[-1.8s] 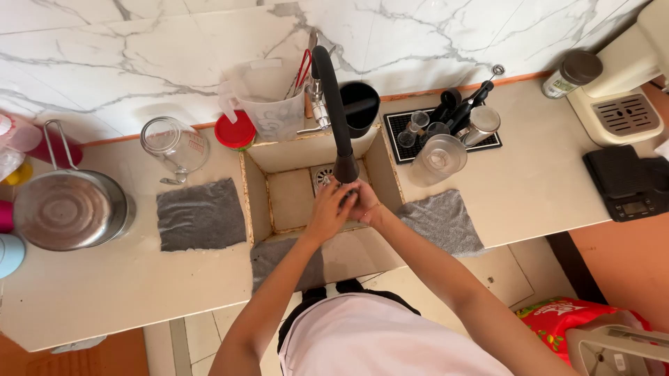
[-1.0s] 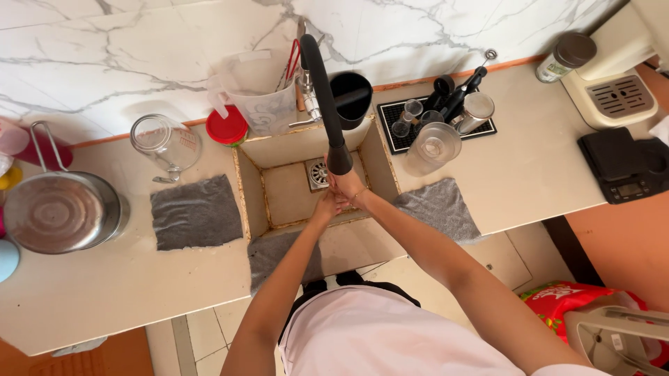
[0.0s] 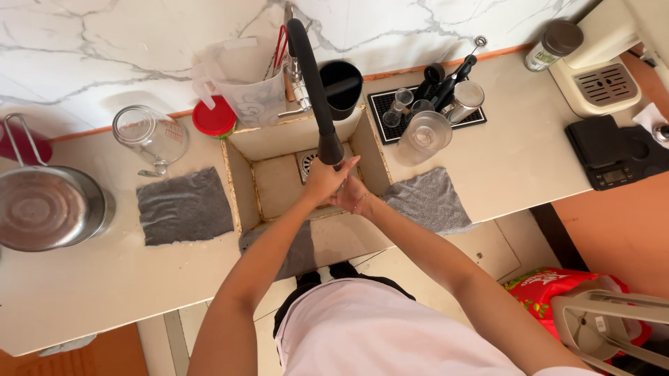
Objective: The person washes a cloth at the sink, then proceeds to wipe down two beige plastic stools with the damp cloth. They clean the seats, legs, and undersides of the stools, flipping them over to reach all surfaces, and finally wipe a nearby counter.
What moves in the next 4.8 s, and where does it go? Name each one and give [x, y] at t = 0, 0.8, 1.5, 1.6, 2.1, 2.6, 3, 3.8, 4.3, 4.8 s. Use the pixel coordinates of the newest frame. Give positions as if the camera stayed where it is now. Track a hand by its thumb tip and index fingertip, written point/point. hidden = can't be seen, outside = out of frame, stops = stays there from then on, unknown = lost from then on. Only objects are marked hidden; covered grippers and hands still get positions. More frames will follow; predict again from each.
small gray cloth: [340, 188] [332, 175] [325, 174] [325, 174] [329, 184] [330, 188] [329, 191] [336, 193] [310, 197] [297, 192]
chrome faucet lever: [291, 112] [291, 112] [291, 103] [294, 97] stops
left hand: [357, 160]/[343, 173] [274, 117]/[286, 121] [296, 100]/[294, 94] [291, 122]/[283, 113] [317, 175]/[327, 178] [319, 174]/[329, 181] [318, 178]/[327, 184] [323, 178]/[336, 177] [299, 184]/[309, 183] [286, 185]/[298, 175]
right hand: [339, 164]/[322, 171] [329, 157]/[326, 166] [317, 158]/[310, 157] [316, 161]/[308, 154] [323, 159]/[327, 170] [326, 160]/[330, 172] [325, 164]/[328, 181] [332, 166]/[335, 182] [297, 165]/[307, 189] [283, 170]/[295, 190]

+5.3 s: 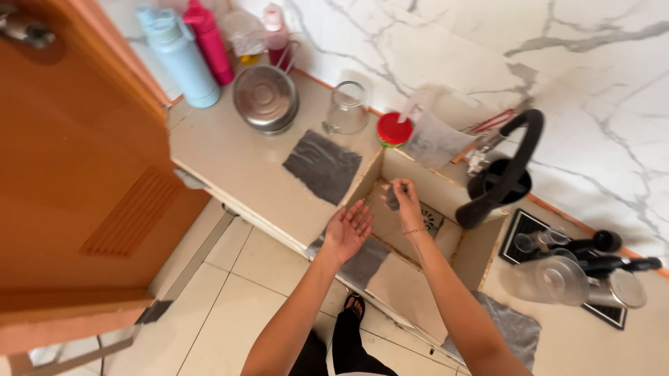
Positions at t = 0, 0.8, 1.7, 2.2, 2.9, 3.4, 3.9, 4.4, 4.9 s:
small gray cloth: [393, 196] outside outside outside hidden hidden hidden hidden hidden
left hand: [345, 210]/[362, 204] outside outside outside unknown
right hand: [398, 184]/[394, 184] outside outside outside unknown

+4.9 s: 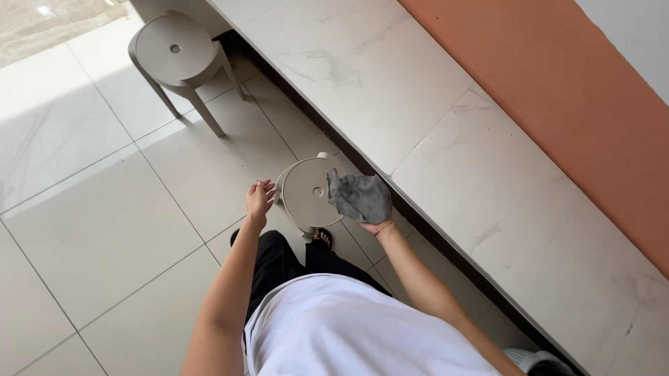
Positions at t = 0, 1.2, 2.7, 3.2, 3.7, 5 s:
small gray cloth: [360, 196] [295, 271] outside outside outside outside
beige plastic stool: [315, 193] [310, 199] outside outside outside outside
left hand: [263, 183]/[270, 182] [294, 163]/[297, 174] outside outside outside outside
right hand: [360, 188]/[347, 182] [312, 276]/[305, 264] outside outside outside outside

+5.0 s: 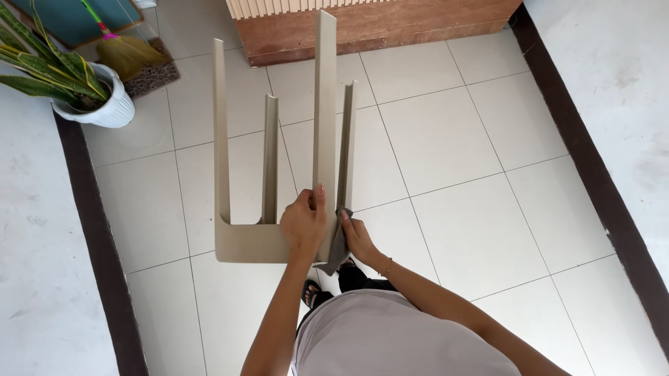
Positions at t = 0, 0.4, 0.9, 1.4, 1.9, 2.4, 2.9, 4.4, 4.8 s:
small gray cloth: [338, 244] [359, 234] [368, 220] [356, 207] [322, 34] [325, 157] [357, 110] [315, 131] [282, 145]
beige plastic stool: [286, 214] [326, 208] [336, 214] [339, 238] [343, 227] [306, 193] [301, 208] [257, 202] [208, 165]
left hand: [317, 186]/[318, 205] [303, 199]/[303, 221] [328, 194]/[321, 220] [332, 235]/[327, 258] [330, 229]/[322, 260] [265, 190]/[289, 220] [217, 199]/[277, 191] [246, 167]/[275, 166] [196, 120]/[187, 118]
right hand: [343, 215]/[345, 234] [358, 207]/[371, 231] [353, 219]/[341, 207] [349, 229]/[346, 220] outside [334, 168]/[313, 148] [373, 76]/[349, 82] [322, 168]/[304, 144] [260, 96]/[249, 95]

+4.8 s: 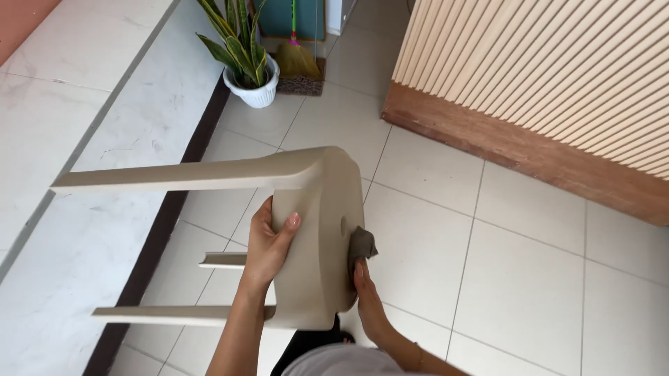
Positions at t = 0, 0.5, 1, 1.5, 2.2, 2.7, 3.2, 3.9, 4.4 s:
small gray cloth: [362, 247] [372, 130] [381, 33] outside outside outside outside outside outside
beige plastic stool: [287, 235] [295, 128] [323, 56] outside outside outside outside stops
left hand: [304, 211]/[298, 194] [324, 148]/[319, 110] [291, 75]/[308, 85] outside/[190, 2] outside outside outside [84, 4]/[80, 7] outside
right hand: [372, 197]/[363, 182] [370, 70]/[358, 83] [370, 46]/[371, 43] outside outside outside outside outside outside

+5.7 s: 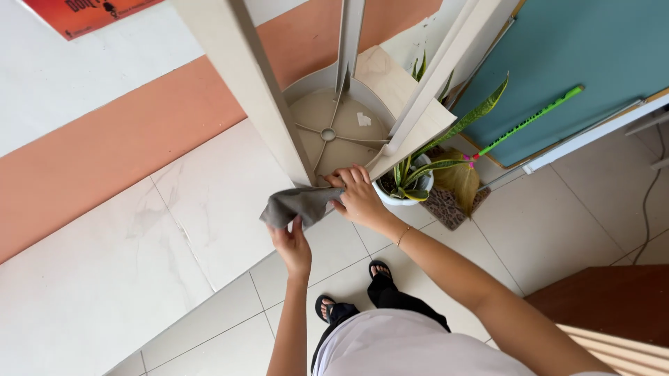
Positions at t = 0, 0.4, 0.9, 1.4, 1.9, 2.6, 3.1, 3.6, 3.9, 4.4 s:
small gray cloth: [299, 206] [245, 141] [184, 138] [201, 58] [282, 173] [272, 58] [262, 206] [280, 157] [271, 81] [283, 114]
beige plastic stool: [330, 117] [325, 120] [326, 116] [326, 120] [325, 114] [325, 116] [344, 109] [362, 116] [370, 109] [361, 104]
left hand: [290, 215]/[283, 202] [285, 160]/[250, 136] [183, 164]/[167, 146] [222, 64]/[125, 75] [292, 175]/[257, 182] outside [236, 215]/[247, 189] [297, 168]/[269, 153] [293, 75]/[256, 58] [295, 115]/[276, 92]
right hand: [334, 202]/[344, 192] [332, 202]/[331, 180] [336, 199]/[329, 181] [334, 198]/[330, 183] [334, 199]/[327, 180] [342, 195]/[336, 180] [287, 167]/[291, 104] [482, 106]/[460, 103] [488, 96]/[464, 96] [472, 98]/[459, 97]

